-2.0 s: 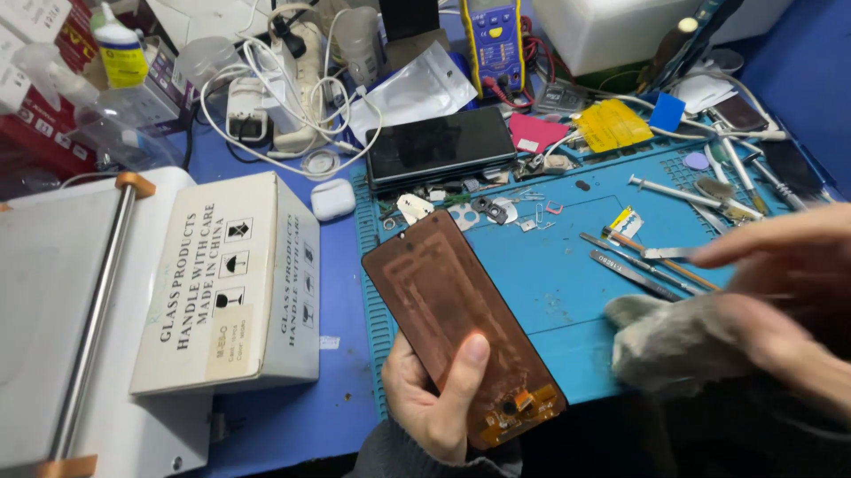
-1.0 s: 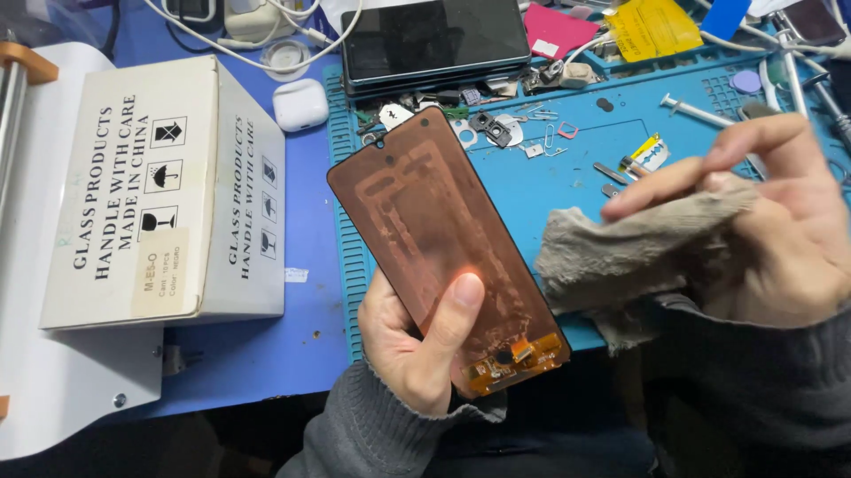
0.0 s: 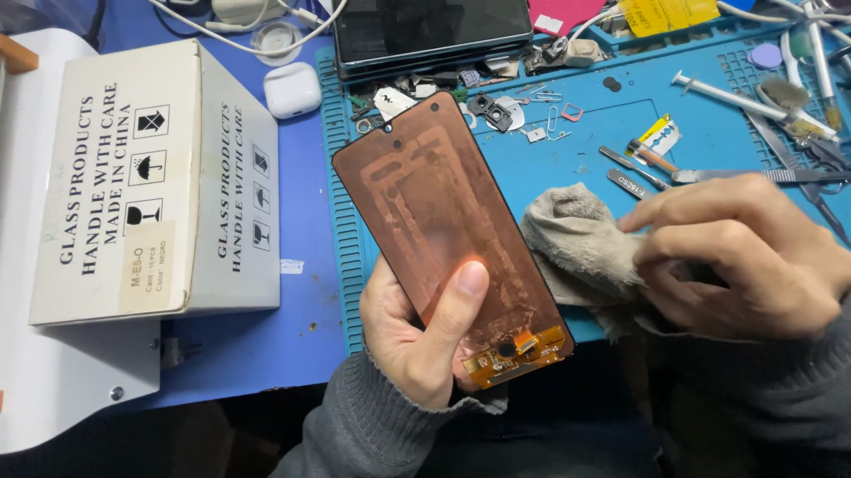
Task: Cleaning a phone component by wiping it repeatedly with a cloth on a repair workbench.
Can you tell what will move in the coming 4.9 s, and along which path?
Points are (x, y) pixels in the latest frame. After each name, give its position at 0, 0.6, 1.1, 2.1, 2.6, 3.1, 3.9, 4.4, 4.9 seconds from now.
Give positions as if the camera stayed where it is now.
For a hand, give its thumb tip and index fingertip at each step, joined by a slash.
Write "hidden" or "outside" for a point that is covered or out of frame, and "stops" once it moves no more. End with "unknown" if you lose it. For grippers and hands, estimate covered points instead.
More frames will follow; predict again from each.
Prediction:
copper-backed phone display panel: (452, 239) (442, 242) (426, 226) (422, 231) (417, 244) (404, 246) (451, 262) (439, 247) (424, 232)
grey-beige cleaning cloth: (585, 247) (597, 264) (647, 313) (585, 339) (562, 344) (542, 296) (558, 283) (560, 307) (564, 330)
left hand: (470, 271)/(462, 254) (455, 269)/(455, 261) (431, 247)/(433, 209) (432, 252)/(423, 214) (420, 241)/(409, 200) (410, 238)/(405, 197) (445, 234)/(440, 201) (450, 235)/(442, 190) (445, 229)/(432, 184)
right hand: (626, 250)/(638, 247) (625, 274)/(602, 228) (622, 269)/(600, 273) (532, 314)/(539, 308) (516, 314)/(531, 309) (508, 283)/(521, 270) (534, 271)/(531, 277) (527, 277)/(538, 278) (527, 291)/(543, 290)

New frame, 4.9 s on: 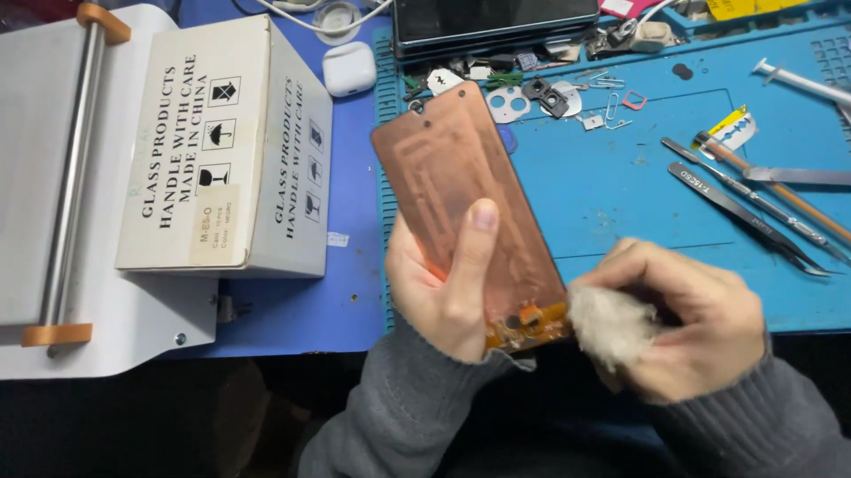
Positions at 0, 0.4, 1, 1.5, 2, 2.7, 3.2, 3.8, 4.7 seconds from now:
copper-backed phone display panel: (473, 218) (505, 244) (528, 249) (512, 242) (512, 244) (524, 246) (522, 243) (532, 245) (542, 260)
grey-beige cleaning cloth: (612, 328) (624, 297) (647, 265) (669, 357) (641, 326) (649, 316) (634, 279) (667, 326) (652, 277)
left hand: (497, 215)/(483, 168) (528, 240)/(518, 204) (531, 242)/(519, 194) (508, 235)/(492, 186) (527, 248)/(526, 210) (533, 245)/(540, 220) (530, 238)/(531, 213) (536, 240)/(540, 208) (549, 255)/(549, 214)
right hand: (574, 285)/(591, 285) (574, 269)/(599, 273) (615, 223)/(618, 228) (621, 337)/(621, 331) (598, 290)/(614, 291) (604, 277)/(623, 282) (592, 261)/(612, 267) (604, 289)/(629, 303) (602, 251)/(624, 261)

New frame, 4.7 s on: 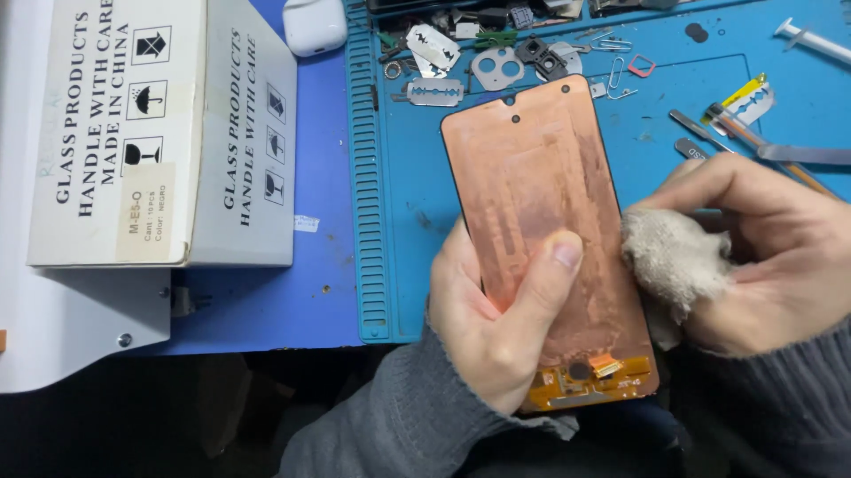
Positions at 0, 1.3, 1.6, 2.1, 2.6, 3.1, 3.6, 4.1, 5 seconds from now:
copper-backed phone display panel: (551, 242) (544, 248) (530, 232) (540, 238) (535, 245) (533, 238) (538, 256) (529, 261) (535, 265)
grey-beige cleaning cloth: (674, 262) (663, 273) (664, 311) (660, 283) (707, 324) (685, 328) (684, 342) (670, 322) (669, 319)
left hand: (561, 236)/(560, 185) (557, 243)/(558, 199) (553, 238)/(553, 189) (560, 239)/(557, 190) (535, 231)/(536, 182) (537, 231)/(526, 166) (531, 209)/(523, 169) (536, 208)/(505, 146) (532, 211)/(493, 139)
right hand: (617, 230)/(642, 242) (617, 242)/(632, 251) (613, 261)/(639, 272) (623, 242)/(638, 252) (652, 292)/(649, 288) (620, 294)/(631, 308) (624, 314)/(635, 327) (610, 294)/(620, 297) (614, 278)/(618, 285)

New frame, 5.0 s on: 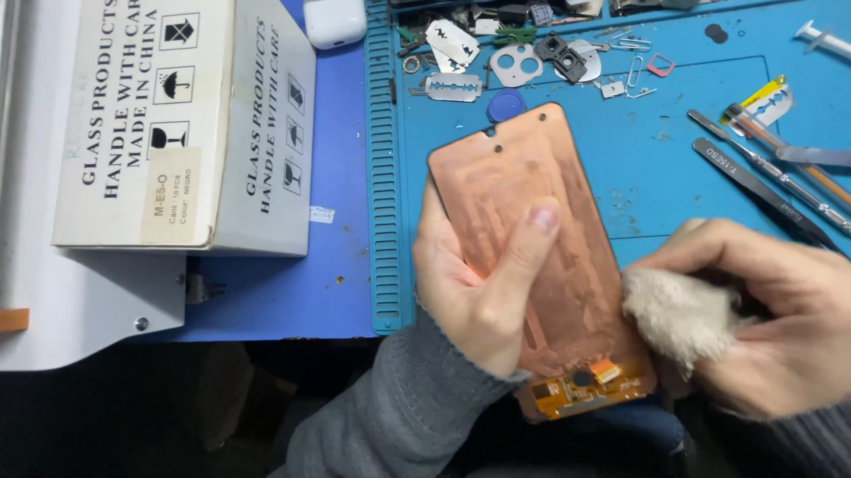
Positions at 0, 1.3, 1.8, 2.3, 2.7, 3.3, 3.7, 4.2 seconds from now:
copper-backed phone display panel: (545, 262) (525, 259) (538, 269) (540, 277) (548, 279) (569, 293) (538, 271) (574, 297)
grey-beige cleaning cloth: (679, 317) (657, 316) (655, 290) (645, 263) (657, 270) (660, 231) (708, 332) (685, 274)
left hand: (543, 206)/(505, 134) (534, 205)/(496, 128) (547, 213)/(519, 145) (544, 218)/(520, 152) (557, 223)/(540, 162) (565, 232)/(548, 175) (526, 203)/(511, 146) (572, 235)/(544, 162)
right hand: (624, 276)/(628, 283) (621, 279)/(623, 272) (614, 259)/(624, 252) (609, 245)/(621, 243) (617, 240)/(627, 240) (616, 227)/(636, 221) (653, 292)/(651, 297) (626, 252)/(643, 267)

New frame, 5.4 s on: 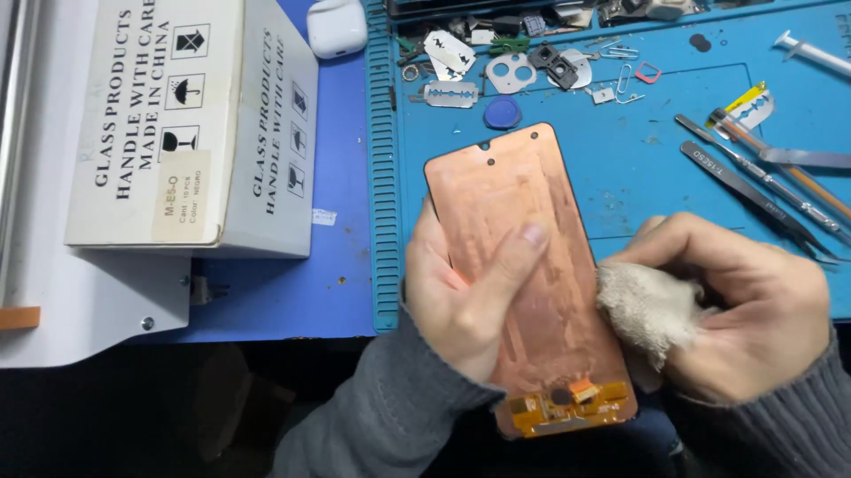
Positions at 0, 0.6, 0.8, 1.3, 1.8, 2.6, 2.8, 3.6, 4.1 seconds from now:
copper-backed phone display panel: (528, 279) (583, 325) (564, 316) (557, 311) (583, 329) (597, 339) (556, 305) (581, 323) (568, 309)
grey-beige cleaning cloth: (649, 309) (668, 237) (665, 276) (656, 274) (685, 262) (700, 235) (719, 296) (724, 260) (714, 311)
left hand: (545, 232)/(525, 175) (590, 276)/(580, 215) (587, 277)/(580, 224) (581, 276)/(576, 226) (609, 292)/(603, 216) (612, 295)/(598, 217) (568, 262)/(562, 217) (594, 274)/(583, 200) (581, 261)/(571, 203)
right hand: (604, 266)/(625, 267) (628, 207)/(646, 212) (619, 226)/(647, 235) (618, 230)/(644, 236) (635, 203)/(663, 227) (640, 223)/(668, 223) (694, 241)/(665, 236) (676, 256)/(664, 221) (670, 275)/(640, 260)

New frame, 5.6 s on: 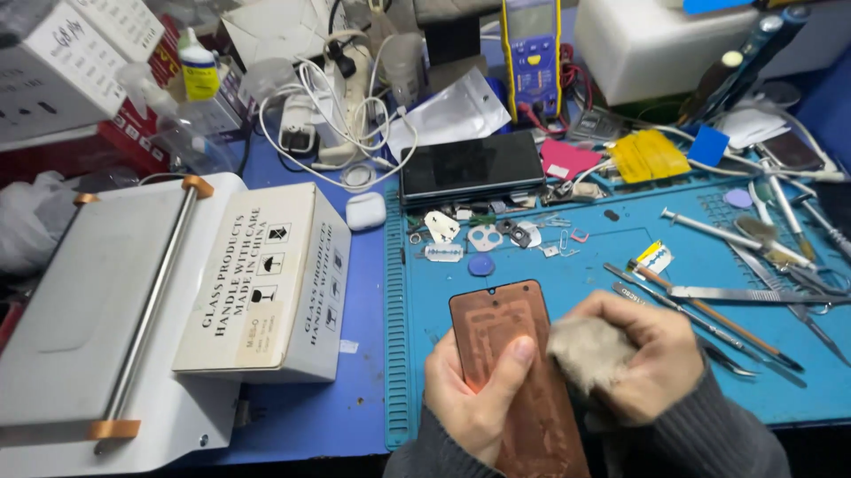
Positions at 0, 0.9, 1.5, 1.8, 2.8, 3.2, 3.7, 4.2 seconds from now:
copper-backed phone display panel: (520, 389) (475, 371) (530, 408) (527, 408) (539, 418) (528, 414) (516, 406) (520, 411)
grey-beige cleaning cloth: (589, 353) (573, 410) (582, 317) (582, 329) (611, 336) (602, 365) (595, 375) (597, 368)
left hand: (518, 340)/(516, 323) (479, 322)/(483, 307) (526, 354)/(529, 340) (524, 354)/(523, 333) (540, 372)/(545, 337) (539, 369)/(541, 341) (528, 362)/(535, 352) (533, 367)/(537, 340)
right hand: (554, 354)/(560, 353) (539, 389)/(547, 379) (557, 309)/(555, 309) (555, 323)/(560, 324) (576, 324)/(579, 327) (577, 345)/(580, 335) (572, 354)/(576, 347) (574, 350)/(580, 337)

